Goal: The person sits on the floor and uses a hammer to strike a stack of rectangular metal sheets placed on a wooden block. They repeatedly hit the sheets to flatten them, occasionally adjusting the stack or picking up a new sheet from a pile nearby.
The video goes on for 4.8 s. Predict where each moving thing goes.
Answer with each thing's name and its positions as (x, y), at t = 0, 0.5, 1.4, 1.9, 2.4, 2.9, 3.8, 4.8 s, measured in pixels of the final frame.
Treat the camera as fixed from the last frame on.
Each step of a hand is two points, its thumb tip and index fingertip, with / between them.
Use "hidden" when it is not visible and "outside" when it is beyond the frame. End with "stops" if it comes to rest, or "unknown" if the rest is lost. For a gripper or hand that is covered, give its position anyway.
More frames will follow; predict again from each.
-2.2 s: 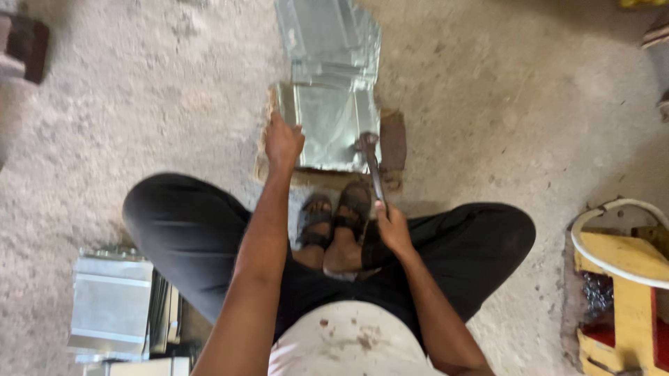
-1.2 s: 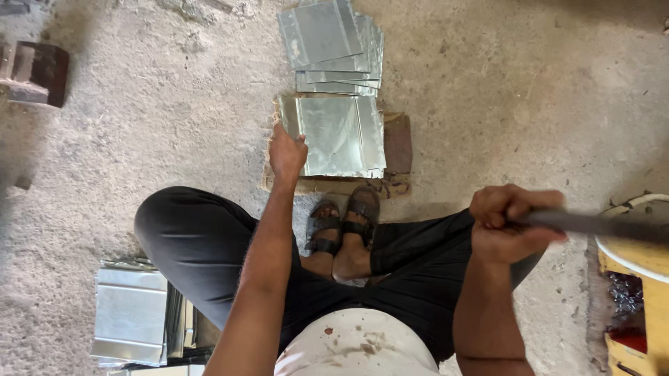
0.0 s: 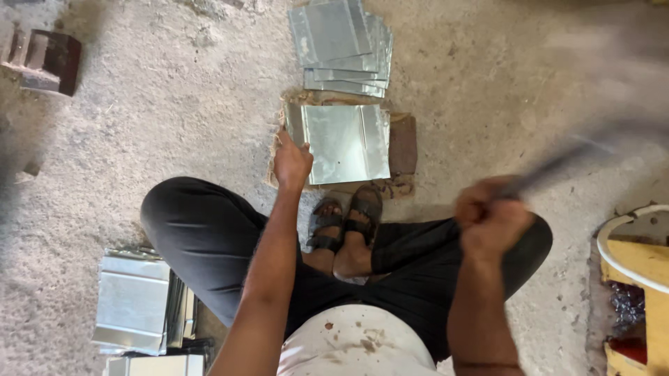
ball-peen hammer: (570, 155) (410, 144) (596, 268) (563, 137) (410, 145) (376, 162) (463, 120) (404, 153)
left hand: (307, 149)/(281, 129) (305, 146)/(279, 130) (306, 146)/(282, 132) (310, 153)/(284, 133) (307, 149)/(291, 153) (306, 148)/(283, 136) (309, 148)/(278, 128) (308, 152)/(278, 129)
right hand: (513, 205)/(483, 196) (426, 193)/(417, 212) (531, 255)/(502, 216) (512, 203)/(480, 199) (416, 190)/(406, 207) (381, 193)/(382, 204) (458, 182)/(437, 191) (398, 186)/(394, 192)

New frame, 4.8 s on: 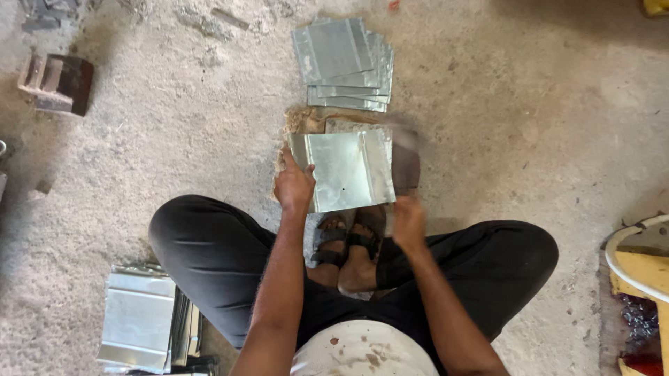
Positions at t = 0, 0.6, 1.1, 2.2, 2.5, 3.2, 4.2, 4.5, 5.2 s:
ball-peen hammer: (405, 167) (458, 175) (590, 184) (400, 142) (408, 161) (423, 174) (415, 173) (404, 170) (392, 202)
ridged rectangular metal sheet: (343, 169) (341, 172) (347, 171) (344, 175) (323, 98) (327, 148) (323, 158) (336, 161) (340, 151)
left hand: (311, 168)/(282, 146) (310, 170)/(284, 150) (316, 170)/(287, 151) (311, 175)/(283, 160) (285, 101)/(277, 96) (350, 165)/(336, 138) (354, 159)/(349, 139) (356, 156)/(353, 133) (348, 138)/(341, 117)
right hand: (400, 200)/(396, 205) (415, 193)/(413, 196) (519, 214)/(486, 187) (417, 173)/(409, 192) (414, 185)/(407, 201) (414, 193)/(411, 207) (407, 192)/(400, 209) (400, 192)/(395, 207) (395, 234)/(392, 243)

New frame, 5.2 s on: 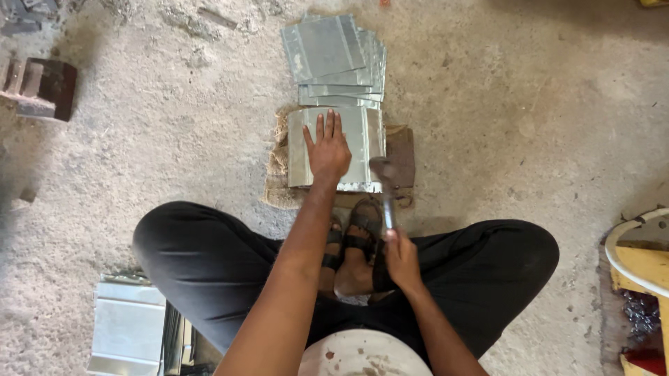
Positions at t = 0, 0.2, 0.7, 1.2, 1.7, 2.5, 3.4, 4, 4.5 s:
ball-peen hammer: (388, 198) (403, 190) (396, 198) (561, 308) (604, 256) (535, 240) (420, 151) (404, 160) (438, 166)
ridged rectangular metal sheet: (334, 146) (334, 146) (335, 147) (334, 145) (336, 144) (335, 148) (336, 161) (336, 157) (339, 164)
left hand: (342, 133)/(335, 112) (341, 135)/(335, 113) (338, 137)/(337, 112) (337, 138)/(336, 112) (338, 139)/(338, 111) (344, 137)/(336, 116) (345, 146)/(335, 121) (346, 144)/(338, 119) (347, 153)/(338, 129)
right hand: (391, 232)/(388, 240) (402, 229)/(397, 241) (393, 234)/(392, 235) (481, 278)/(470, 248) (557, 272)/(522, 236) (446, 220)/(435, 211) (432, 195)/(424, 210) (417, 191)/(415, 207) (406, 190)/(403, 195)

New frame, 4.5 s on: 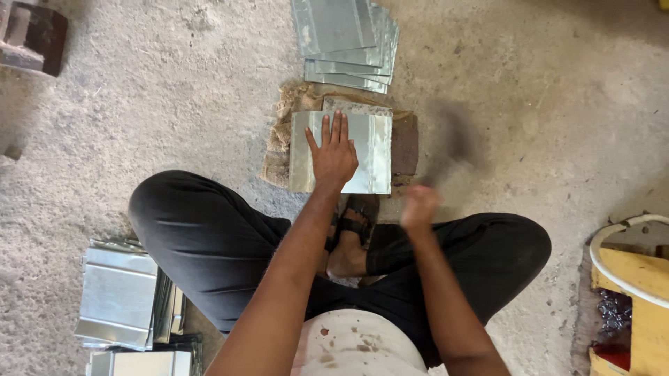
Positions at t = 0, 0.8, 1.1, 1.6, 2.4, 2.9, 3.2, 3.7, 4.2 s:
ball-peen hammer: (441, 162) (423, 121) (399, 133) (400, 142) (475, 106) (430, 132) (508, 182) (548, 152) (478, 123)
ridged rectangular metal sheet: (341, 153) (342, 151) (341, 156) (344, 150) (341, 149) (342, 141) stops
left hand: (350, 142)/(343, 116) (352, 146)/(343, 120) (352, 142)/(343, 117) (351, 139)/(342, 114) (351, 133)/(342, 107) (350, 129)/(342, 104) stops
right hand: (408, 183)/(403, 188) (423, 167)/(413, 182) (411, 162)/(407, 178) (404, 172)/(403, 185) (468, 171)/(452, 180) (435, 184)/(418, 198) (457, 205)/(437, 196) (480, 200)/(458, 192) (454, 183)/(435, 188)

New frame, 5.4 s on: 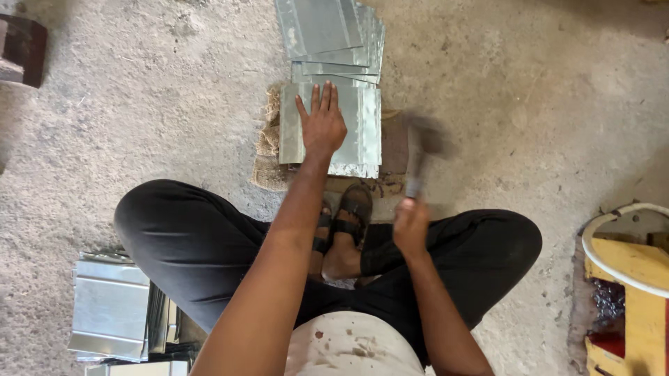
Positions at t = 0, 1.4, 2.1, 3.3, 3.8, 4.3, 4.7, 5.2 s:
ball-peen hammer: (416, 167) (391, 168) (446, 133) (402, 131) (403, 149) (397, 141) (378, 149) (397, 161)
ridged rectangular metal sheet: (329, 124) (327, 125) (331, 135) (331, 145) (331, 144) (316, 123) (312, 108) (312, 125)
left hand: (337, 111)/(331, 86) (335, 109)/(329, 85) (338, 121)/(331, 96) (337, 127)/(329, 103) (337, 126)/(329, 101) (321, 108)/(313, 83) (317, 93)/(312, 66) (301, 92)/(276, 79)
right hand: (405, 198)/(400, 209) (401, 201)/(399, 213) (443, 184)/(427, 196) (408, 174)/(403, 182) (404, 177)/(401, 182) (404, 172)/(401, 182) (389, 189)/(386, 195) (402, 188)/(402, 192)

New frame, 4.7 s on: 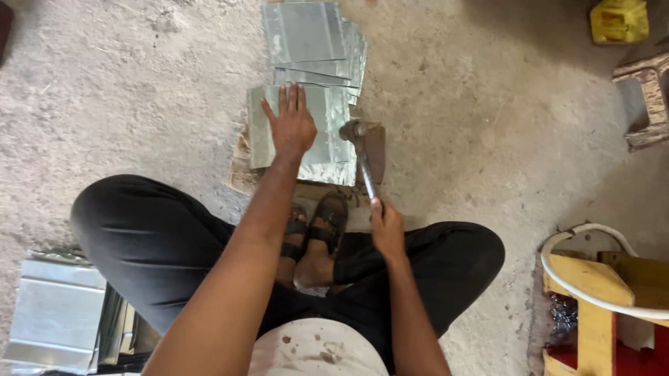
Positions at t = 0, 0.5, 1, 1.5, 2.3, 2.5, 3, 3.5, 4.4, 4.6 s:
ball-peen hammer: (364, 165) (383, 176) (395, 178) (366, 187) (387, 160) (468, 118) (393, 152) (380, 173) (523, 122) (415, 163)
ridged rectangular metal sheet: (299, 126) (300, 143) (305, 150) (318, 134) stops
left hand: (303, 113)/(298, 87) (288, 112)/(264, 100) (289, 148)/(269, 145) (300, 133)/(275, 138) (308, 132)/(276, 138) (307, 132)/(277, 138) (304, 131)/(271, 134) (308, 131)/(282, 136) (304, 130)/(279, 137) (302, 131)/(278, 138)
right hand: (376, 204)/(374, 210) (390, 203)/(389, 206) (395, 201)/(389, 210) (375, 219)/(373, 228) (403, 185)/(397, 200) (461, 177)/(441, 185) (400, 188)/(397, 203) (390, 195)/(389, 208) (479, 187)/(454, 188) (405, 191)/(399, 198)

